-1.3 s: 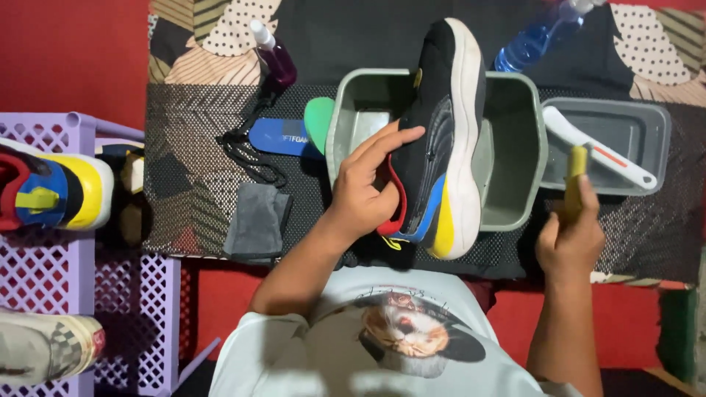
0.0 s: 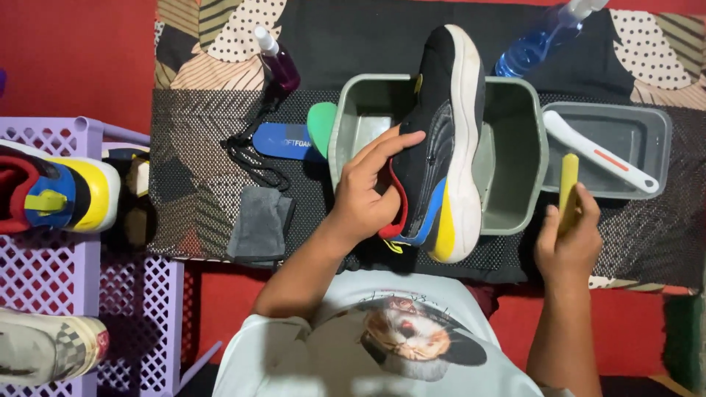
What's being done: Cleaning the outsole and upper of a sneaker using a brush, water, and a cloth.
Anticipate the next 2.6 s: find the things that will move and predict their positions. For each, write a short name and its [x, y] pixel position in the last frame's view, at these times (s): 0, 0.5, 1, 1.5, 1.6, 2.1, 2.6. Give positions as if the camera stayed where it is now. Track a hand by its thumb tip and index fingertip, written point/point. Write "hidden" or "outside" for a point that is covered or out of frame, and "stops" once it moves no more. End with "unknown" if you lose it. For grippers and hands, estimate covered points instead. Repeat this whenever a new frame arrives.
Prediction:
yellow brush with dark bristles: [568, 194] [620, 189] [563, 180] [515, 196] [500, 179] [450, 138] [449, 135]
left hand: [387, 181]/[418, 139] [385, 183]/[417, 138] [387, 181]/[419, 138] [385, 179]/[416, 138] [387, 178]/[416, 137] [387, 177]/[411, 122] [386, 179]/[406, 121]
right hand: [558, 213]/[584, 192] [607, 212]/[628, 196] [588, 176]/[590, 166] [528, 128]/[550, 157] [498, 108]/[540, 141] [405, 87]/[463, 90] [404, 90]/[451, 91]

